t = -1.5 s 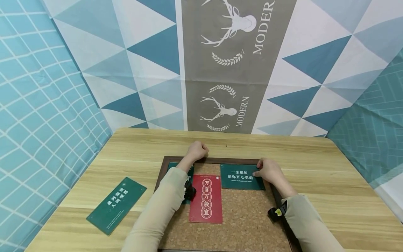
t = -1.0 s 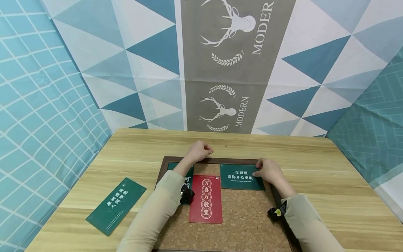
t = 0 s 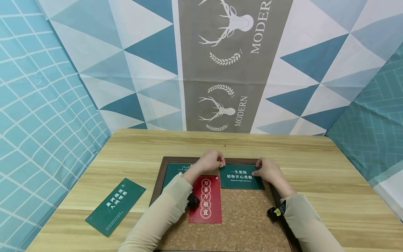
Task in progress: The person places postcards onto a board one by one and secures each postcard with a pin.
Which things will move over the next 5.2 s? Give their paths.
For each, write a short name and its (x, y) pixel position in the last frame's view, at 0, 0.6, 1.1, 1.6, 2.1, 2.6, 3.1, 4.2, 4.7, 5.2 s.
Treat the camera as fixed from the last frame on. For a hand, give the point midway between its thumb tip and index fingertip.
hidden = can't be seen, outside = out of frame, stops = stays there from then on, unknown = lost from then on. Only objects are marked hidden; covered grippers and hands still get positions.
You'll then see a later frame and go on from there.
left hand: (220, 165) (222, 167) (221, 167) (221, 167) (222, 167) (222, 166) (221, 166) (220, 167) (216, 166) (202, 163)
right hand: (252, 172) (253, 172) (252, 172) (253, 172) (252, 172) (253, 172) (252, 172) (253, 172) (256, 172) (264, 173)

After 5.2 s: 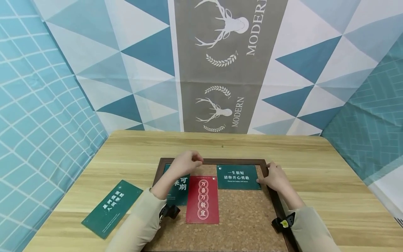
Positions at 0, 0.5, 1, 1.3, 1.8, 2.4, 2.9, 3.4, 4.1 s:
green postcard with white text (星河滚烫 人间理想): (113, 208) (113, 208) (113, 208) (113, 208) (113, 208) (113, 208) (113, 206) (114, 202) (114, 194)
left hand: (199, 163) (173, 162) (152, 170) (136, 179) unknown

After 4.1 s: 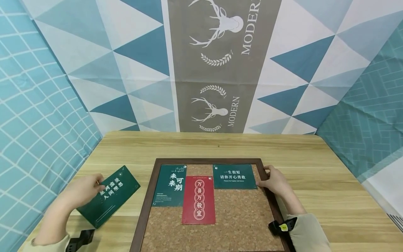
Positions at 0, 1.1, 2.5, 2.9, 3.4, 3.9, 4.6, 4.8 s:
green postcard with white text (星河滚烫 人间理想): (108, 196) (119, 175) (165, 179) (181, 187) (199, 188) (213, 192) (227, 198) (231, 201)
left hand: (97, 189) (106, 169) (152, 167) (172, 170) (187, 171) (199, 176) (214, 183) (218, 187)

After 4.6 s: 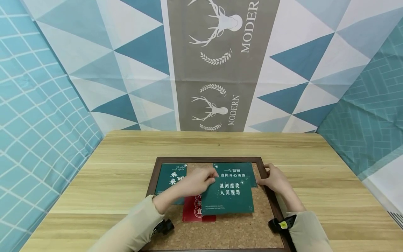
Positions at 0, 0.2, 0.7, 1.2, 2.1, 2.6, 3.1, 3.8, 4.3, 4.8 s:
green postcard with white text (星河滚烫 人间理想): (227, 196) (231, 199) (237, 202) (242, 204) stops
left hand: (214, 181) (218, 185) (225, 189) (228, 192) (227, 191) (229, 180) (223, 159) (215, 146) stops
right hand: (259, 174) (259, 174) (259, 174) (258, 173) (256, 182) stops

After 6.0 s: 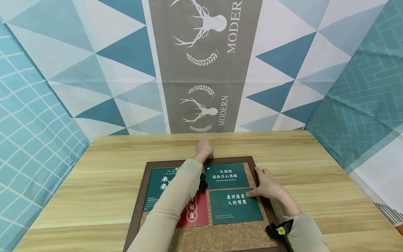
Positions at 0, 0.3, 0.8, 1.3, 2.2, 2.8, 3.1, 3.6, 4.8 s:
small metal pin: hidden hidden hidden hidden (214, 159) (213, 166) (213, 171) (212, 184) (213, 195)
left hand: (206, 149) (207, 149) (205, 149) (205, 148) (212, 158) (210, 166) (210, 172) (209, 185) (212, 197)

